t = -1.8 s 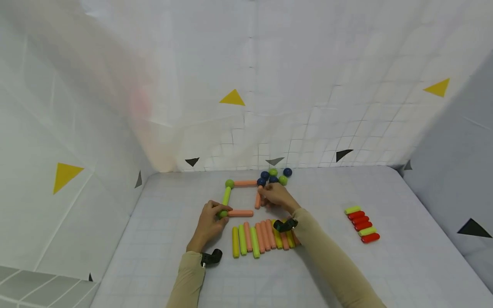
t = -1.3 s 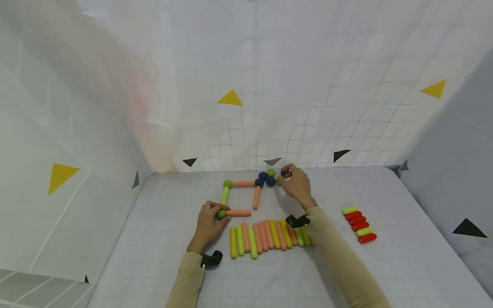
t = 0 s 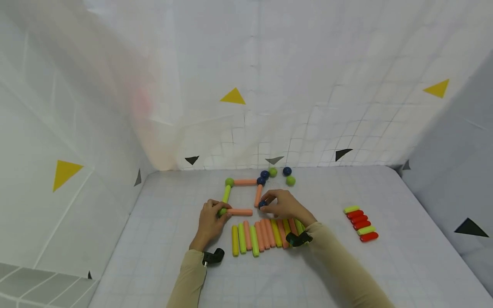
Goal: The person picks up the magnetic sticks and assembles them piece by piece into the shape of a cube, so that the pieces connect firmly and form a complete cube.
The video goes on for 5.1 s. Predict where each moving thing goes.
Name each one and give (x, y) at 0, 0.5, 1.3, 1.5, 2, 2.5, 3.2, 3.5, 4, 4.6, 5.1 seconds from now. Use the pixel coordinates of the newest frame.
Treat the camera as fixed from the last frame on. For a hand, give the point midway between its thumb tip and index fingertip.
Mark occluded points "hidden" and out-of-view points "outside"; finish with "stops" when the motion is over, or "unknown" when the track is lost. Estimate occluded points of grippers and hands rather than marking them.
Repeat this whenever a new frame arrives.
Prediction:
long pink magnetic stick: hidden (311, 227) (311, 227) (311, 227) (311, 227) (311, 227) (311, 227) (311, 227) (311, 227) (316, 234) (317, 213)
right hand: (266, 206) (260, 207) (256, 205) (257, 204) (262, 203) (265, 203) (279, 197) (296, 206) (308, 218) (316, 224) (317, 204)

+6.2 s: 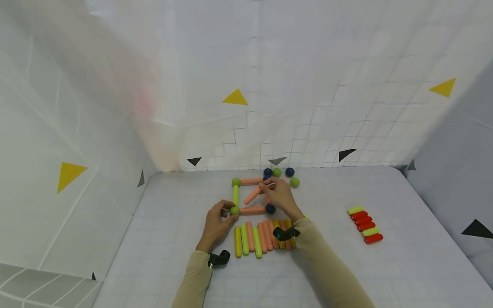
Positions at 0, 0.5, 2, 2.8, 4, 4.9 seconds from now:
short lime magnetic stick: (355, 210) (355, 210) (355, 210) (355, 210) hidden (325, 190)
right hand: (266, 186) (257, 190) (260, 189) (268, 188) (360, 207) (326, 188)

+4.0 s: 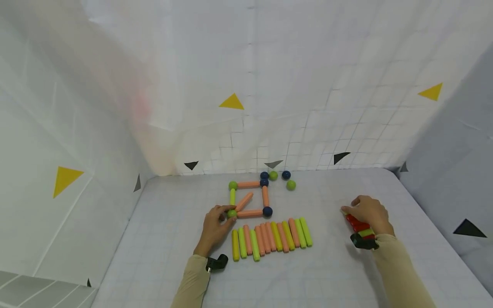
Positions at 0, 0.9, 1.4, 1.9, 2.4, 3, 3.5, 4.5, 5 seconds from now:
short lime magnetic stick: hidden (320, 191) (285, 185) (263, 187) (257, 190) stops
right hand: (355, 208) (322, 190) (287, 184) (266, 190) (261, 192) (260, 191) (261, 191) (262, 189) (265, 185)

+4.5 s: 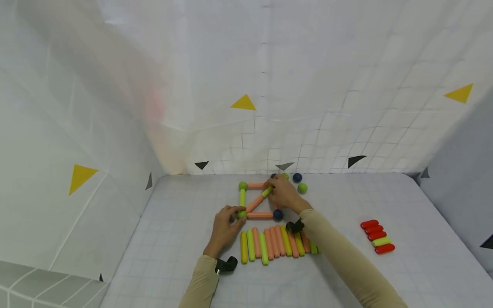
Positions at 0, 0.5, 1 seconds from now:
right hand: (272, 191) (275, 187) (285, 185)

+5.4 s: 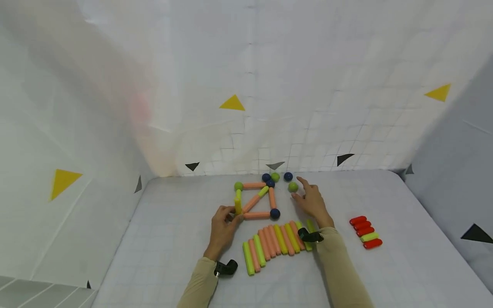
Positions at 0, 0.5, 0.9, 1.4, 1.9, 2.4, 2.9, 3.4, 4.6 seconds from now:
green magnetic ball: (293, 187) (291, 194) (260, 189) (238, 198) stops
long lime magnetic stick: (313, 229) (313, 229) (313, 229) (313, 229) (313, 229) (313, 229) (314, 234) (300, 195) (260, 193)
left hand: (246, 213) (246, 213) (246, 213) (246, 213) (247, 213) (247, 214) (247, 213) (247, 213) (244, 201)
right hand: (300, 185) (294, 193) (264, 189) (241, 197) (255, 193) (312, 212) (315, 224) (312, 192) (274, 189)

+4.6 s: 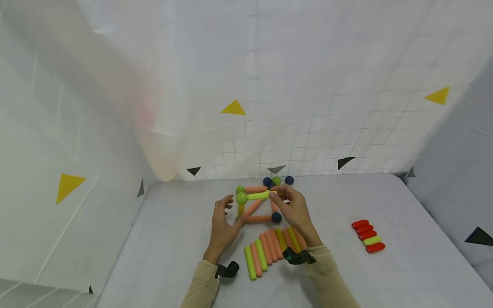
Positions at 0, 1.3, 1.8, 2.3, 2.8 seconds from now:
dark blue magnetic ball: (289, 180) (289, 180) (289, 180) (292, 188) (284, 189)
left hand: (246, 205) (254, 196) stops
right hand: (275, 192) (303, 224) (304, 180) (294, 187) (289, 190)

